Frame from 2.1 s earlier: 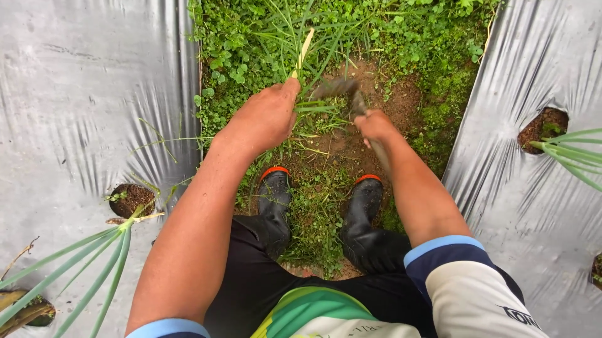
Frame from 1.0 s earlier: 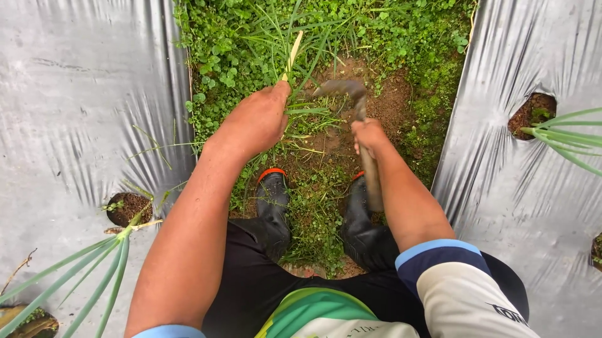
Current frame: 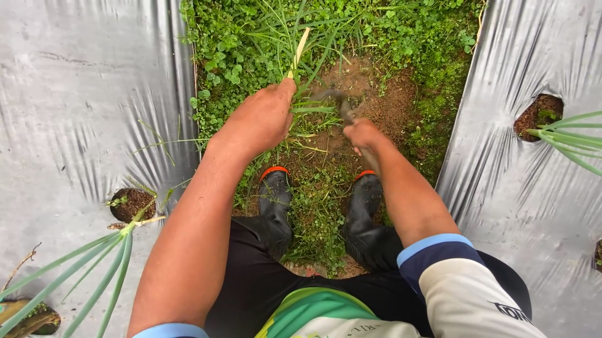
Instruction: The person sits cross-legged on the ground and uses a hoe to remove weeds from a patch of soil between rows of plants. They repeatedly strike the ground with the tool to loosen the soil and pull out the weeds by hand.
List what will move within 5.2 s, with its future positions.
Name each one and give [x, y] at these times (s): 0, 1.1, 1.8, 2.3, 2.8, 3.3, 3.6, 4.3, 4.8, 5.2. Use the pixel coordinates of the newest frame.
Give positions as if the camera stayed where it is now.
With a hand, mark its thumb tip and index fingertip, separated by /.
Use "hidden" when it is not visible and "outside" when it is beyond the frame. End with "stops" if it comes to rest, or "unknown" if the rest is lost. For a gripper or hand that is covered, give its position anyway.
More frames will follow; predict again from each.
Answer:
small hoe with wooden handle: [353, 127] [377, 127] [352, 143] [363, 136] [357, 127] [357, 120] [346, 135] [341, 181] [350, 256] [357, 266]
bunch of long grass weeds with a pale stalk: [292, 73] [292, 76] [296, 74] [296, 77] [291, 75] [288, 76] [290, 74] [305, 84] [339, 167] [358, 180]
left hand: [284, 117]/[289, 107] [285, 117]/[289, 107] [291, 120]/[293, 109] [288, 121]/[293, 109] [282, 117]/[288, 105] [282, 115]/[289, 104] [282, 120]/[290, 109] [302, 122]/[306, 99] [338, 191]/[342, 185] [355, 203]/[361, 189]
right hand: [341, 131]/[346, 131] [371, 125]/[366, 130] [347, 146]/[349, 149] [356, 133]/[355, 137] [352, 122]/[349, 130] [352, 118]/[350, 126] [334, 139]/[340, 141] [328, 168]/[332, 180] [337, 246]/[337, 241] [348, 257]/[347, 244]

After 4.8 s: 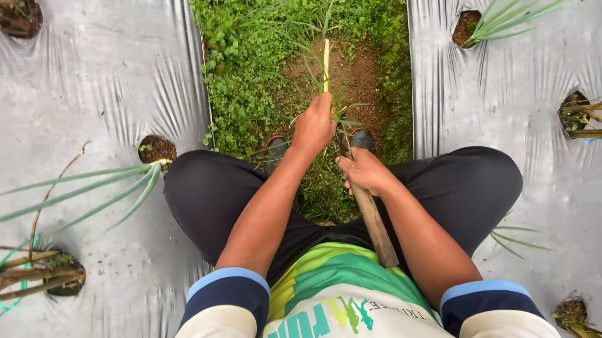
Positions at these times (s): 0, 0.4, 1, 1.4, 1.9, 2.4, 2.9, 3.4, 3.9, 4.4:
small hoe with wooden handle: [353, 171] [362, 181] [367, 184] [368, 186] [372, 183] [382, 180] [378, 175] [383, 172] [372, 175] [362, 183]
bunch of long grass weeds with a pale stalk: [325, 88] [344, 105] [351, 118] [350, 121] [342, 121] [318, 123] [309, 130] [323, 133] [332, 141] [342, 143]
left hand: [329, 113]/[331, 106] [347, 129]/[348, 111] [344, 142]/[354, 129] [347, 139]/[350, 139] [345, 135]/[343, 136] [328, 140]/[323, 136] [320, 141]/[312, 138] [328, 148]/[324, 139] [331, 151]/[329, 140] [338, 147]/[337, 138]
right hand: [339, 160]/[340, 165] [351, 168]/[349, 167] [358, 173]/[356, 178] [358, 176]/[356, 181] [360, 173]/[359, 181] [372, 168]/[372, 176] [368, 164]/[367, 173] [373, 163]/[373, 172] [360, 162]/[360, 171] [352, 172]/[353, 178]

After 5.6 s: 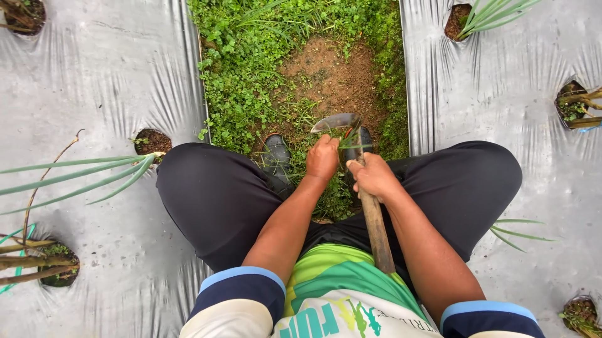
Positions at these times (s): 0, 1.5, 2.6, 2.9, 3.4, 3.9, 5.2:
small hoe with wooden handle: [363, 174] [328, 107] [323, 98] [323, 103] [331, 86] [333, 88] [321, 101]
bunch of long grass weeds with a pale stalk: [339, 145] [324, 183] stops
left hand: [335, 145]/[337, 148] [280, 31]/[275, 26] [284, 30]/[280, 21] [283, 29]/[280, 21] [284, 31]/[281, 25] [289, 42]/[281, 20] [282, 46]/[278, 23]
right hand: [351, 163]/[351, 166] [323, 102]/[323, 110] [318, 100]/[323, 105] [321, 107]/[325, 109] [324, 84]/[325, 91] [331, 93]/[333, 97] [316, 108]/[322, 111]

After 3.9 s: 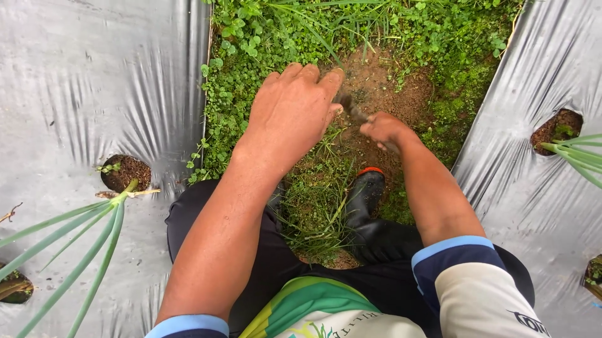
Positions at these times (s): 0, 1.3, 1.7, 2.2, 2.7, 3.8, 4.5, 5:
small hoe with wooden handle: [367, 122] [347, 134] [357, 153] [347, 160] [347, 178] [354, 137] [333, 116] [338, 112]
left hand: [335, 109]/[334, 72] [323, 121]/[328, 88] [335, 125]/[330, 94] [335, 138]/[335, 109] [330, 136]/[327, 116] [262, 114]/[253, 80] [282, 92]/[283, 65] [289, 91]/[289, 65]
right hand: [362, 130]/[363, 131] [338, 142]/[344, 144] [340, 158]/[346, 151] [341, 166]/[341, 163] [336, 170]/[339, 174] [344, 130]/[366, 128] [323, 114]/[334, 112] [329, 117]/[342, 110]

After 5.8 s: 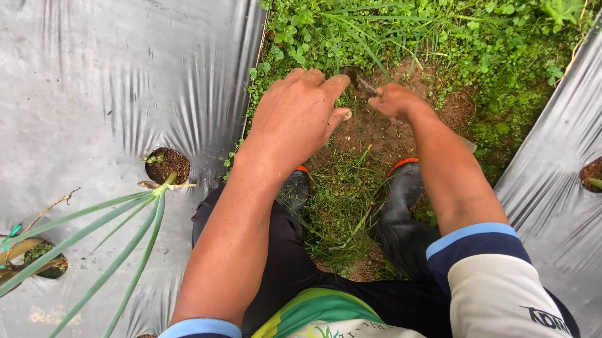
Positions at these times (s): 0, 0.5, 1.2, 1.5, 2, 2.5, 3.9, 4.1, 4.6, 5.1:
small hoe with wooden handle: [376, 94] [389, 95] [382, 83] [382, 86] [378, 93] [386, 92] [323, 142] [320, 146] [324, 142] [340, 148]
left hand: [344, 110]/[341, 86] [344, 110]/[341, 87] [347, 111]/[345, 88] [346, 109]/[344, 86] [346, 107]/[344, 85] [343, 107]/[340, 83] [332, 123]/[332, 98] [333, 124]/[333, 97] [332, 124]/[331, 99] [336, 127]/[328, 109]
right hand: [373, 102]/[378, 103] [376, 101]/[385, 96] [371, 87]/[375, 89] [369, 97]/[375, 101] [366, 100]/[374, 106] [374, 100]/[382, 93] [327, 115]/[325, 119] [327, 116]/[323, 120] [328, 117]/[322, 120] [340, 130]/[330, 132]

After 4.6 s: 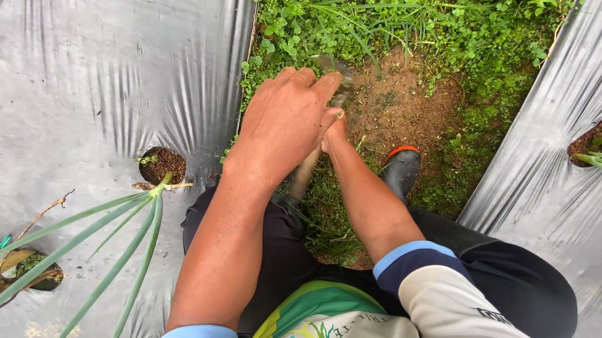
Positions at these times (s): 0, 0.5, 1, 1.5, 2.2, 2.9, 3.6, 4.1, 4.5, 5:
small hoe with wooden handle: [320, 136] [337, 140] [340, 145] [372, 96] [377, 76] [379, 97] [388, 113] [383, 115] [373, 101] [370, 105]
left hand: [335, 112]/[333, 87] [339, 115]/[331, 97] [339, 118]/[338, 93] [339, 114]/[336, 82] [335, 105]/[325, 75] [301, 101]/[313, 93] [313, 105]/[306, 91] [317, 103]/[313, 101] [315, 106]/[307, 103] [302, 106]/[306, 100]
right hand: [323, 110]/[317, 113] [335, 122]/[326, 125] [339, 123]/[333, 124] [364, 103]/[374, 92] [370, 87]/[368, 89] [375, 107]/[378, 110] [379, 112]/[380, 122] [372, 112]/[373, 123] [362, 101]/[365, 112] [360, 105]/[363, 116]

